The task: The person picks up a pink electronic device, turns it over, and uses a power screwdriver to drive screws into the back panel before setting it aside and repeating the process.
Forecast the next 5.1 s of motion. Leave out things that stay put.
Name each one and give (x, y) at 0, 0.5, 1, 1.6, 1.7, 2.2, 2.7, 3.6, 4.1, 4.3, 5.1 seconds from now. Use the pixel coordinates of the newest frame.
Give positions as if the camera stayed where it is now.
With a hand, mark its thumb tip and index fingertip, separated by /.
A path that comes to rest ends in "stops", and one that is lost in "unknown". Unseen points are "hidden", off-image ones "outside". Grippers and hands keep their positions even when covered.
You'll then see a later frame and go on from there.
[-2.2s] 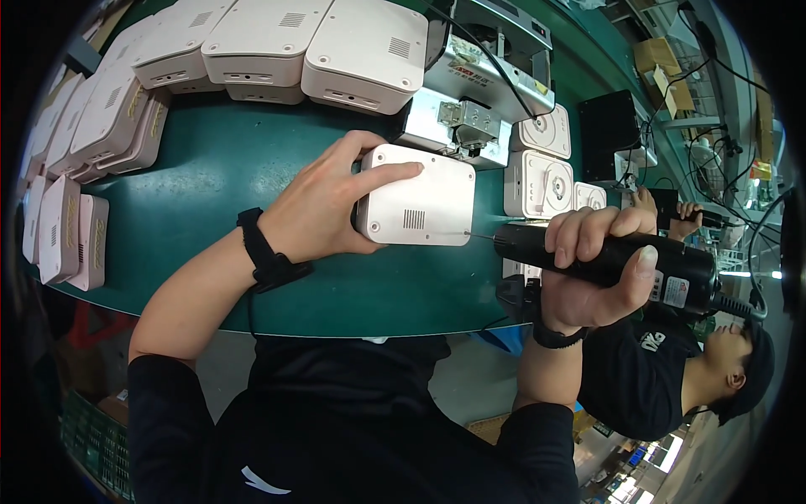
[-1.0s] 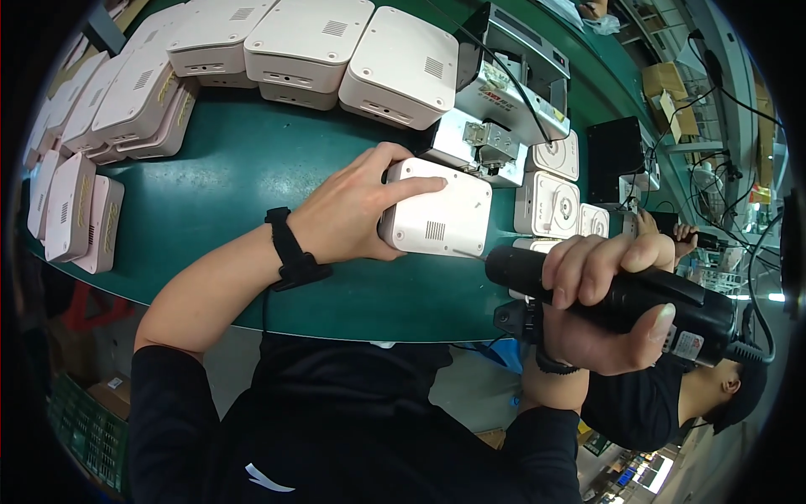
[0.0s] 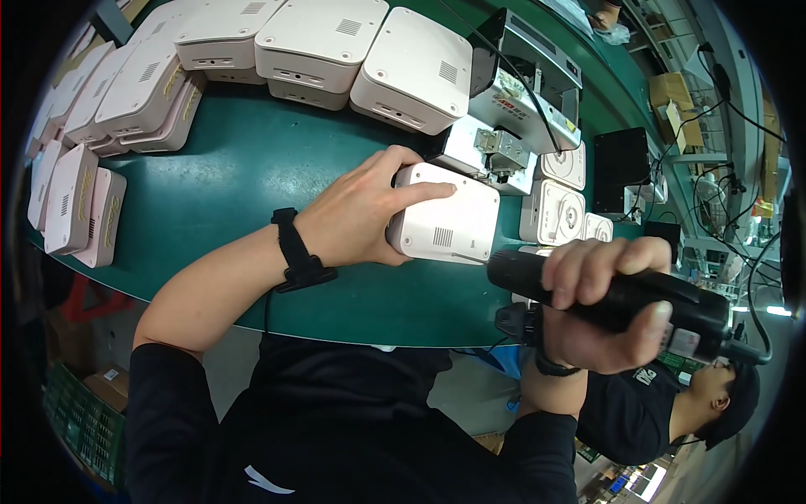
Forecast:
black power screwdriver: (611, 294) (602, 297) (621, 238) (648, 199) (648, 194) (587, 312) (563, 310) (590, 367) (626, 377) (732, 345) (600, 341)
pink electronic device: (445, 214) (448, 215) (445, 215) (451, 217) (450, 216) (446, 213) (447, 214) (468, 230) (491, 241) (476, 270) (422, 229)
left hand: (401, 246)/(452, 191) (402, 249)/(452, 193) (406, 249)/(456, 192) (406, 250)/(458, 195) (406, 251)/(458, 193) (409, 246)/(453, 193) (410, 247)/(455, 194) (402, 248)/(450, 193) (399, 257)/(446, 188) (379, 298)/(406, 214) (328, 229)/(301, 175)
right hand: (670, 321)/(636, 257) (653, 324)/(621, 258) (698, 247)/(657, 190) (710, 201)/(674, 153) (709, 195)/(672, 150) (649, 385)/(627, 260) (615, 369)/(577, 258) (621, 391)/(613, 343) (660, 410)/(659, 355) (749, 400)/(766, 331) (622, 341)/(606, 314)

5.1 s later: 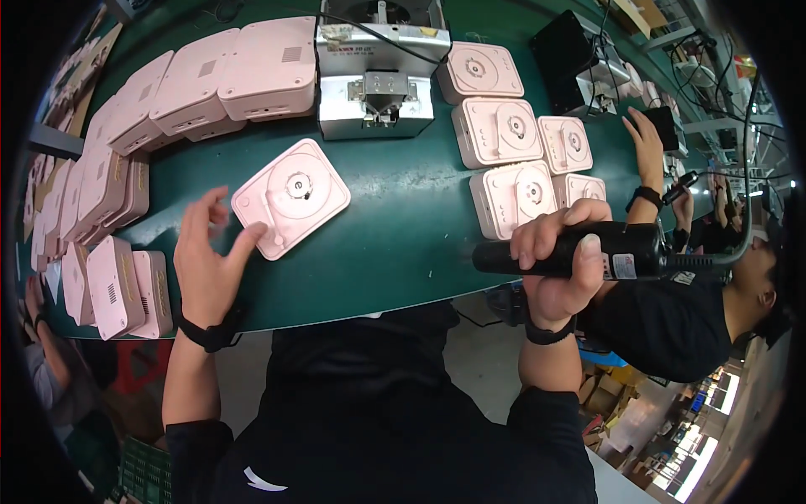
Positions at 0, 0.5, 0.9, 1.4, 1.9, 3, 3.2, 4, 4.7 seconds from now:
black power screwdriver: (569, 252) (562, 265) outside (690, 385) (647, 429) (500, 225) (527, 189) (490, 38) (496, 87)
pink electronic device: (291, 198) (282, 200) (282, 208) (540, 237) (592, 208) (581, 222) (577, 227) hidden hidden
pink electronic device: (115, 287) (115, 287) (115, 287) (115, 287) (115, 287) (145, 271) (329, 246) hidden hidden
left hand: (262, 229)/(231, 195) (289, 265)/(267, 183) (297, 264)/(269, 190) (467, 270)/(494, 183) (569, 233)/(585, 183) (183, 309)/(142, 278) (309, 299)/(319, 249) unknown
right hand: (596, 244)/(569, 217) (612, 273)/(589, 220) outside (706, 462)/(727, 394) (655, 467)/(665, 415) (485, 232)/(498, 182) (518, 159)/(515, 143) outside (488, 48)/(478, 53)

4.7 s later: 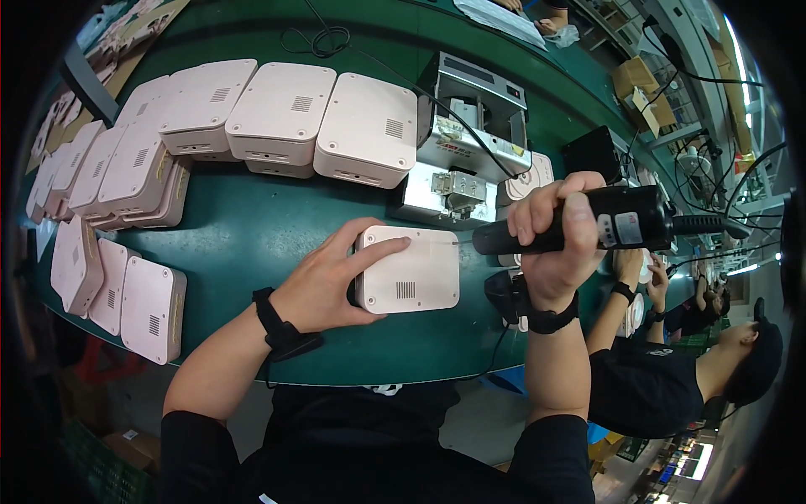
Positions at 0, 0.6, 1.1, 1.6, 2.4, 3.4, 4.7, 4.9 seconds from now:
black power screwdriver: (573, 224) (586, 172) (561, 190) (541, 165) (624, 211) (545, 212) (578, 308) (575, 307)
pink electronic device: hidden (430, 267) (425, 262) (418, 269) (450, 264) (445, 269) (441, 267) (439, 264)
right hand: (578, 195)/(565, 191) (598, 136)/(585, 130) (559, 153)/(549, 157) (498, 161)/(511, 148) (662, 184)/(631, 164) (543, 190)/(530, 170) (614, 311)/(599, 273) (600, 314)/(586, 277)

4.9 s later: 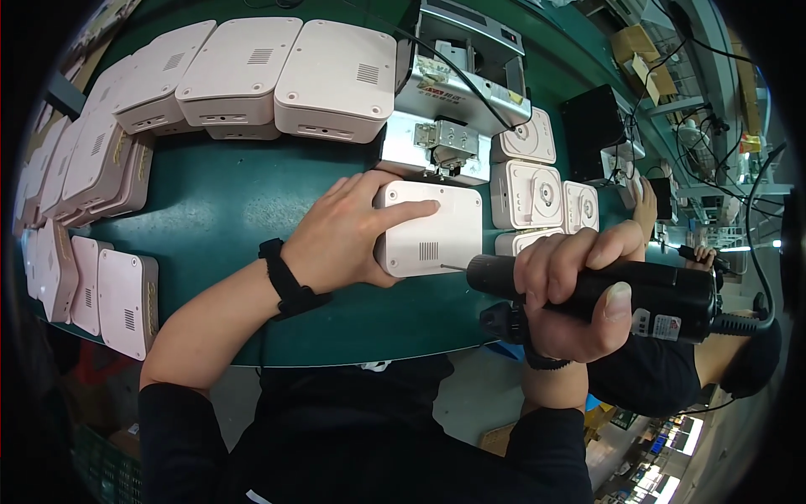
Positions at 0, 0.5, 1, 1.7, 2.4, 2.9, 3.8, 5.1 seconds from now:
black power screwdriver: (592, 290) (625, 264) (611, 144) (625, 284) (629, 259) (625, 179) (557, 304) (611, 448)
pink electronic device: (428, 229) (428, 244) (434, 229) (433, 229) (431, 229) (429, 229) (436, 228) (597, 259)
left hand: (392, 266)/(435, 206) (385, 287)/(433, 221) (390, 270)/(433, 206) (393, 267)/(435, 208) (389, 270)/(433, 208) (392, 273)/(431, 209) (404, 270)/(437, 206) (590, 218)/(587, 261)
right hand: (625, 302)/(604, 252) (652, 299)/(619, 235) (667, 116)/(629, 83) (661, 277)/(642, 243) (674, 245)/(648, 210) (673, 151)/(631, 119) (629, 345)/(587, 244) (601, 483)/(605, 449)

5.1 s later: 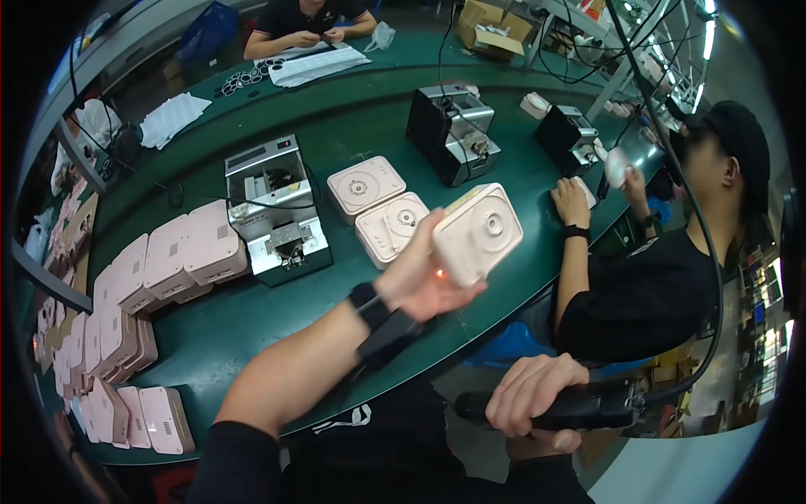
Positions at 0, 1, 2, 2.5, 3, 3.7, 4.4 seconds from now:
black power screwdriver: (550, 407) (450, 339) (284, 179) (307, 217) (304, 217) (289, 199) (295, 194)
pink electronic device: (165, 420) (167, 415) (292, 320) (292, 321) (299, 319) (312, 306) (315, 305)
left hand: (435, 210)/(476, 242) (195, 434)/(159, 414) (293, 361)/(278, 300) (292, 358)/(278, 302) (300, 356)/(286, 301) (312, 346)/(302, 290) (316, 346)/(305, 288)
right hand: (563, 452)/(542, 411) (479, 343)/(460, 304) (265, 147)/(265, 155) (294, 191)/(294, 191) (293, 186)/(290, 187) (274, 170)/(273, 174) (277, 163)/(276, 167)

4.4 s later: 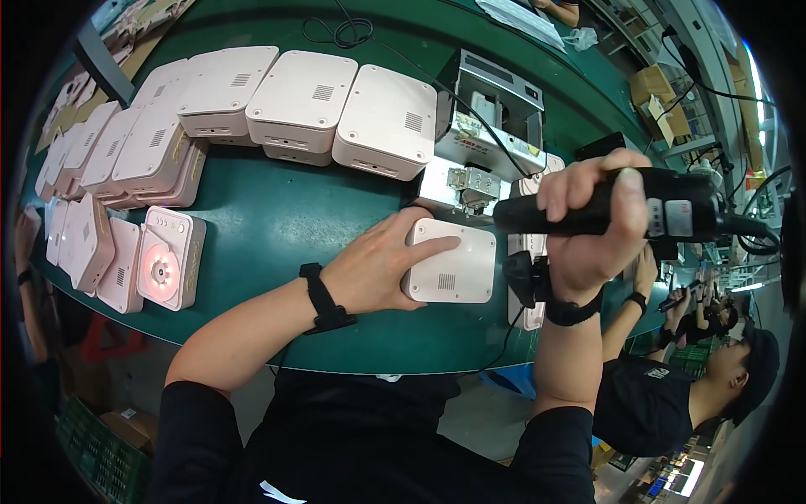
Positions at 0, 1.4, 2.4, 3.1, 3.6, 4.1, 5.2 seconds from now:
black power screwdriver: (607, 208) (601, 186) (583, 289) (593, 260) (554, 311) (612, 226) (482, 323)
pink electronic device: (450, 262) (435, 259) (425, 250) stops
left hand: (415, 297)/(456, 241) (401, 293)/(440, 239) (391, 285)/(430, 228) (391, 286)/(428, 231) stops
right hand: (622, 170)/(600, 159) (614, 146)/(594, 125) (606, 284)/(589, 256) (637, 240)/(609, 210) (571, 325)/(567, 272) (653, 201)/(628, 169) (496, 343)/(500, 267)

